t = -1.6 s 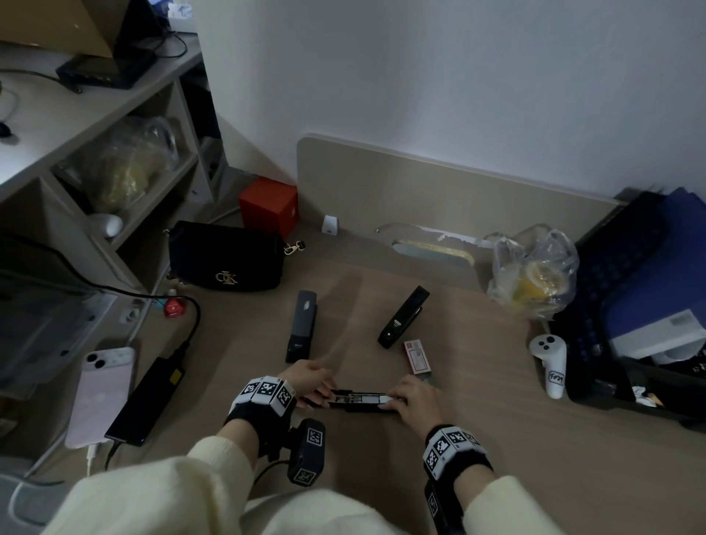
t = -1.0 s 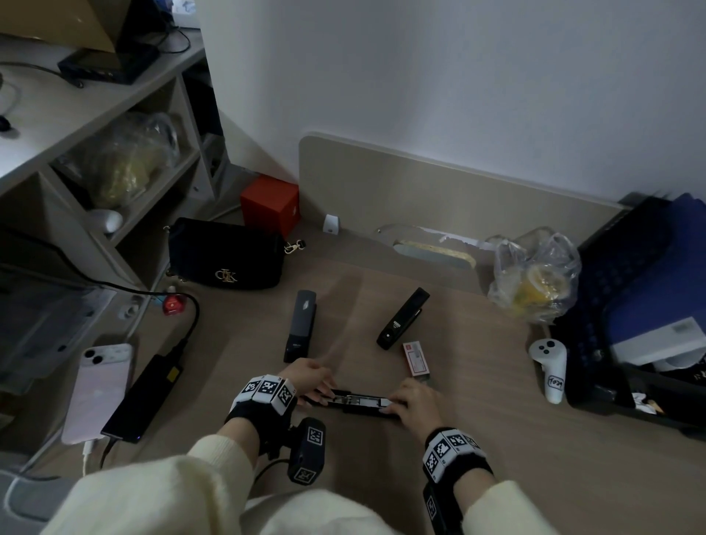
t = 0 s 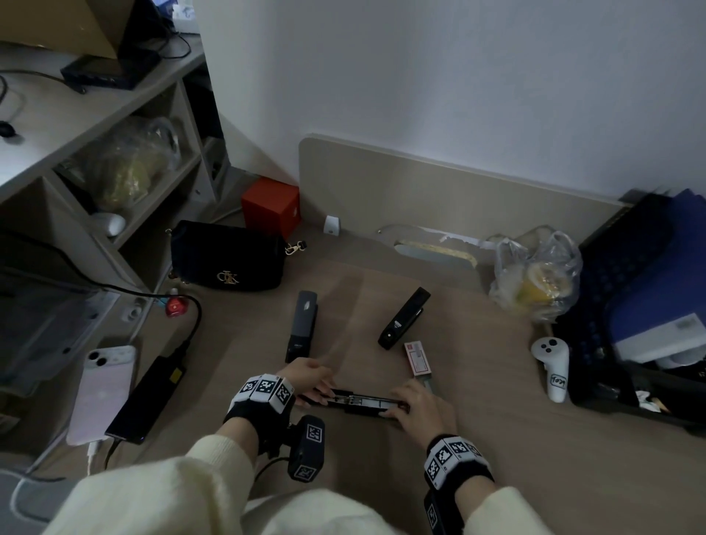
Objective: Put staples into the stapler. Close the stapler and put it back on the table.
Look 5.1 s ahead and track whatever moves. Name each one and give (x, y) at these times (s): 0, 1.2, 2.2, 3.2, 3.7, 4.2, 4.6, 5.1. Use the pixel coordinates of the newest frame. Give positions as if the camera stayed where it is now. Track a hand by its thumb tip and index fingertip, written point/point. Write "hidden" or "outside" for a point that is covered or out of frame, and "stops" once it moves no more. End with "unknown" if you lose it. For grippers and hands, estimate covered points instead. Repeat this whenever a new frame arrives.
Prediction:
small black stapler: (356, 404) (350, 404) (341, 401) (345, 393) (354, 403) (358, 410) (355, 403) (351, 401)
left hand: (329, 367)/(332, 383) (312, 380)/(295, 393) (318, 377)/(300, 387) (335, 349)/(322, 360) (356, 354)/(352, 355) (364, 368)/(362, 378) (348, 367)/(347, 372) (340, 364)/(342, 369)
right hand: (379, 409)/(386, 398) (375, 419)/(382, 400) (362, 417)/(370, 402) (372, 395)/(376, 389) (392, 385)/(386, 387) (391, 387)/(389, 396) (348, 402)/(358, 402) (353, 403)/(355, 405)

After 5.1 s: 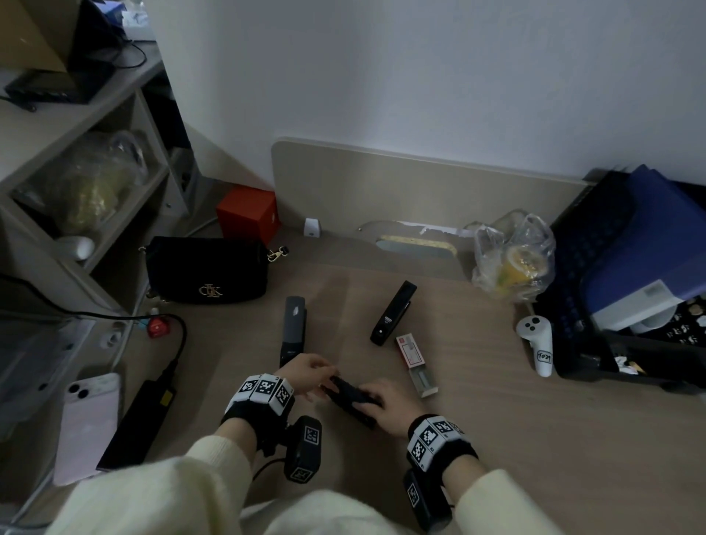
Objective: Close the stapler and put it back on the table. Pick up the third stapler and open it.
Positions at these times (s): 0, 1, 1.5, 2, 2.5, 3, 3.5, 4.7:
small black stapler: (351, 402) (344, 402) (351, 388) (353, 348) (356, 331) stops
large gray stapler: (293, 330) (293, 330) (295, 326) (296, 324) (297, 320) (312, 356) (321, 376) (331, 391)
left hand: (336, 366)/(337, 370) (320, 355)/(326, 360) (298, 336)/(282, 351) (306, 332)/(281, 325) (311, 343)/(287, 326) (305, 374)/(302, 357) (317, 391)/(315, 370) (327, 359)/(325, 354)
right hand: (353, 403)/(354, 404) (371, 395)/(348, 378) (341, 375)/(338, 363) (346, 346)/(342, 344) (358, 349)/(350, 333) (357, 383)/(347, 372) (359, 374)/(350, 380) (381, 381)/(377, 404)

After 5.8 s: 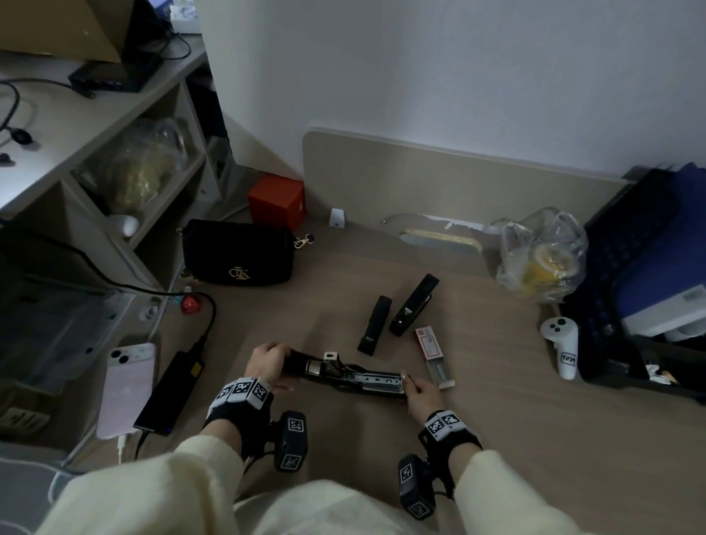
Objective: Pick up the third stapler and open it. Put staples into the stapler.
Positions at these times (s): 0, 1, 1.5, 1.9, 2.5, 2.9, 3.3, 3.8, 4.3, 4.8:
large gray stapler: (343, 375) (349, 358) (349, 353) (351, 354) (351, 355) (352, 354) (353, 355) (351, 355) (348, 357) (344, 362)
left hand: (288, 354)/(296, 352) (301, 344)/(305, 340) (302, 331)/(307, 336) (305, 325)/(309, 333) (309, 323)/(309, 333) (312, 322)/(307, 333) (314, 312)/(313, 324) (320, 329)/(311, 331) (319, 345)/(319, 341) (296, 360)/(317, 350)
right hand: (402, 374)/(398, 389) (422, 367)/(424, 372) (441, 369)/(440, 371) (445, 372)/(438, 369) (442, 376)/(440, 366) (438, 376)/(437, 374) (416, 343)/(414, 342) (389, 326)/(400, 349) (380, 335)/(385, 348) (376, 349)/(381, 360)

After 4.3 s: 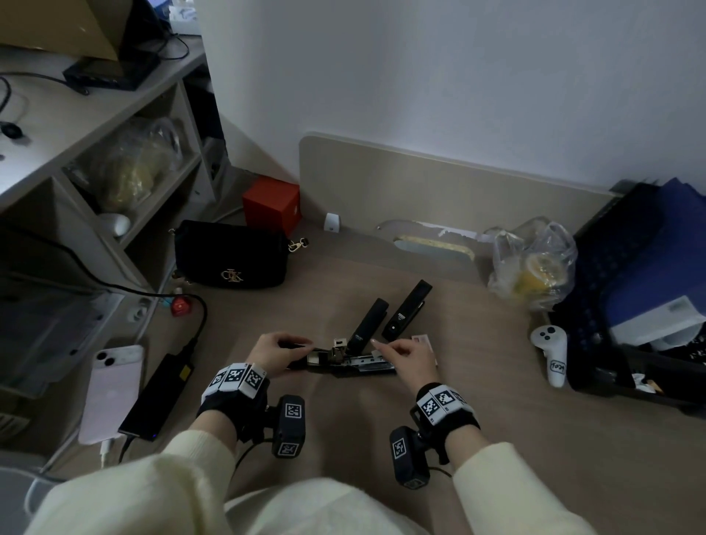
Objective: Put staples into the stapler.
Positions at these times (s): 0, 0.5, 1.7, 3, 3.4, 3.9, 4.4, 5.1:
red and white staple box: (425, 349) (425, 349) (425, 349) (427, 353) (427, 353) (435, 346) (445, 324) (359, 311)
left hand: (312, 350)/(312, 346) (288, 364)/(309, 355) (293, 359)/(307, 351) (294, 347)/(311, 339) (295, 348)/(311, 339) (293, 349)/(310, 341) (296, 349)/(311, 341) (354, 306)/(341, 291)
right hand: (373, 341)/(378, 353) (369, 354)/(373, 365) (368, 354)/(372, 368) (405, 374)/(440, 372) (420, 377)/(439, 381) (429, 372)/(442, 370) (434, 351)/(447, 346) (380, 337)/(384, 317)

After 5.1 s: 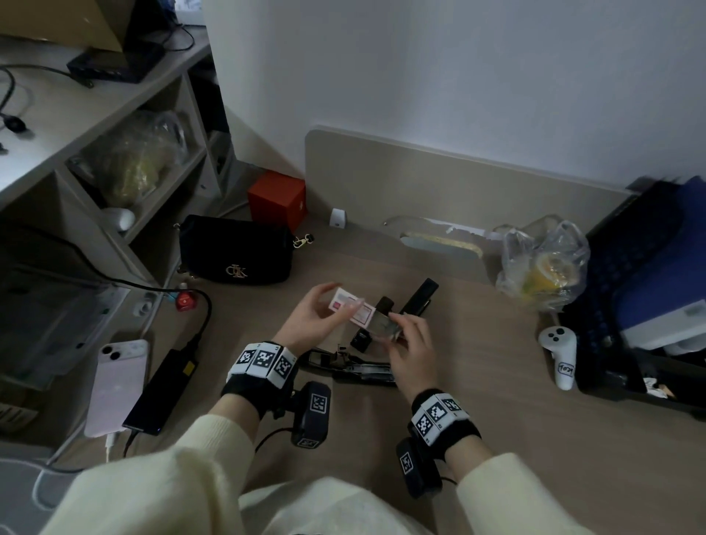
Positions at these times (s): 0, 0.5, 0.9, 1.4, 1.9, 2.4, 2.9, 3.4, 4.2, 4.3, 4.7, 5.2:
red and white staple box: (362, 314) (345, 315) (345, 313) (343, 314) (349, 316) (340, 319) (332, 312) stops
strip of staples: hidden hidden hidden hidden hidden (371, 323) (384, 336) (378, 360) (375, 368) stops
left hand: (358, 305)/(345, 289) (347, 309)/(340, 308) (347, 307)/(341, 306) (345, 308)/(339, 307) (354, 310)/(349, 311) (344, 312)/(340, 313) (333, 303)/(328, 303) stops
right hand: (384, 336)/(389, 317) (367, 337)/(375, 326) (367, 325)/(375, 323) (364, 328)/(372, 331) (366, 321)/(381, 346) (369, 324)/(373, 350) (385, 333)/(385, 346) (382, 359)/(380, 357) (385, 366)/(383, 362) (383, 363)/(382, 362) (385, 366)/(385, 364) (385, 372)/(383, 363)

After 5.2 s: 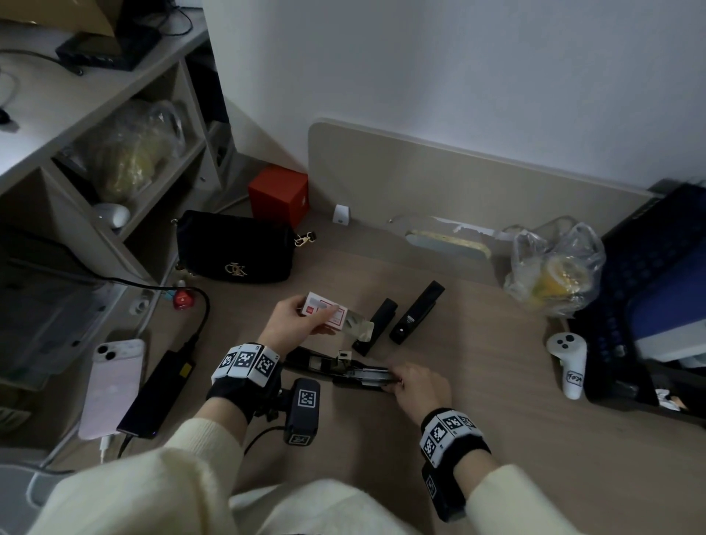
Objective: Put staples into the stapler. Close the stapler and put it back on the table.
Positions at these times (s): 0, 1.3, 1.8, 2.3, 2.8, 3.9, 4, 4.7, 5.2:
red and white staple box: (335, 317) (341, 329) (340, 328) (339, 326) (336, 322) (403, 329) (414, 334) (441, 365) (436, 359)
left hand: (336, 308)/(331, 309) (342, 323)/(334, 323) (347, 325)/(339, 325) (345, 321)/(339, 323) (342, 316)/(339, 317) (340, 300)/(331, 301) (339, 304)/(333, 304) (337, 310)/(335, 308) (332, 307)/(331, 304)
right hand: (387, 378)/(385, 368) (375, 338)/(370, 333) (361, 343)/(358, 339) (363, 343)/(364, 343) (368, 336)/(375, 337) (419, 342)/(421, 339) (431, 350)/(433, 347) (446, 384)/(466, 380) (449, 372)/(446, 372)

